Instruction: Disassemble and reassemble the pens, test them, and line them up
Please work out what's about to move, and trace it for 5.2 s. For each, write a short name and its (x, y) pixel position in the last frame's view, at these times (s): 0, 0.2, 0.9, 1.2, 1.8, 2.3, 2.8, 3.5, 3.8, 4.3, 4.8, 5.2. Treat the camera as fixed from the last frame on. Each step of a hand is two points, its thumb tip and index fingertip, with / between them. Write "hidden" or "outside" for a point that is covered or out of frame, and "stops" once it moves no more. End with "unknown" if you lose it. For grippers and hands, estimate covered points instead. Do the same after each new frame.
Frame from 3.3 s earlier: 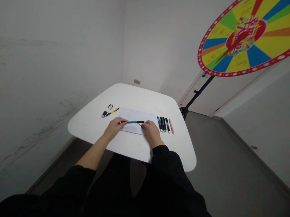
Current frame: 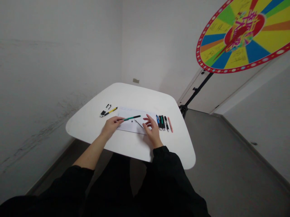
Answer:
thin ink refill: (139, 124) (139, 124) (139, 124) (139, 124) (140, 123) (145, 119) (148, 118) (146, 119) (144, 121) (143, 121) (142, 123) hidden
right hand: (144, 124)/(145, 115) (141, 126)/(141, 115) (145, 123)/(143, 120) (143, 126)/(142, 127) (145, 125)/(144, 127) (148, 122)/(147, 123) (153, 121)/(151, 120) (153, 121)/(150, 121) (149, 122)/(146, 121) (147, 122)/(145, 122) (144, 123)/(143, 124) (142, 124)/(139, 120)

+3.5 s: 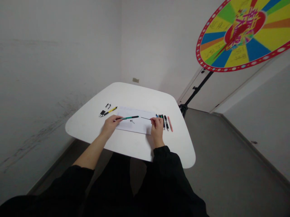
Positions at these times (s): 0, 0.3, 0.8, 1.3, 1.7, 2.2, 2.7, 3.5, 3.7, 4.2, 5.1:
small pen spring: (134, 122) (134, 122) (134, 122) (134, 122) (134, 122) (134, 124) (135, 126) (141, 124) (143, 124) (144, 119) (142, 121)
right hand: (153, 121)/(150, 120) (149, 121)/(146, 121) (147, 121)/(145, 121) (144, 122)/(143, 124) (142, 123)/(139, 120) (134, 127)/(131, 125) (138, 127)/(134, 126) (140, 126)/(137, 125) (144, 121)/(145, 120) (147, 119)/(147, 119) (144, 121)/(143, 122)

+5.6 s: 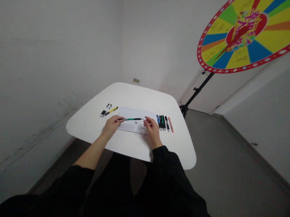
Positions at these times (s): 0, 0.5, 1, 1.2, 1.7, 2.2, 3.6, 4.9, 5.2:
silver pen tip cone: (136, 122) (136, 122) (136, 121) (141, 119) (145, 120) (144, 120) (143, 123) hidden hidden
right hand: (144, 121)/(144, 118) (137, 126)/(132, 124) (139, 124)/(135, 122) (142, 122)/(141, 119) (146, 120)/(147, 117) (145, 120)/(146, 118) (143, 120)/(145, 123) stops

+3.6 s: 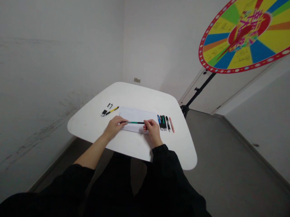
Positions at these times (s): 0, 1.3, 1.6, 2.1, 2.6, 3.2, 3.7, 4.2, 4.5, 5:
green pen with black grip: (134, 122) (134, 122) (133, 121) (133, 121) (133, 122) (132, 121) (133, 121) (133, 122) (134, 121) (144, 119)
left hand: (127, 122)/(128, 122) (127, 122)/(128, 121) (126, 121)/(127, 121) (125, 121)/(127, 120) (126, 121)/(128, 121) (125, 120)/(126, 120) (125, 120)/(127, 120) (125, 120)/(127, 120) (126, 121)/(128, 120) (127, 121)/(126, 114)
right hand: (144, 120)/(145, 123) (144, 121)/(145, 122) (144, 121)/(144, 123) (145, 121)/(145, 119) (144, 122)/(144, 126) (143, 123)/(143, 121) (145, 121)/(143, 124) (144, 122)/(143, 124) (141, 123)/(140, 121) (142, 124)/(145, 113)

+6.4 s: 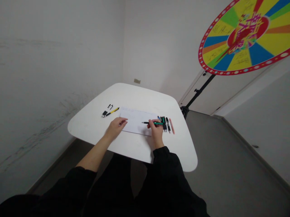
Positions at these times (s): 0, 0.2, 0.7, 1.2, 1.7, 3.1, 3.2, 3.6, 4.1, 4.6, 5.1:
green pen with black grip: (154, 124) (154, 123) (148, 110) (144, 108) stops
left hand: (126, 122)/(128, 121) (126, 122)/(128, 121) (127, 126)/(131, 121) stops
right hand: (150, 120)/(152, 121) (152, 118)/(153, 121) (140, 108)/(140, 110) stops

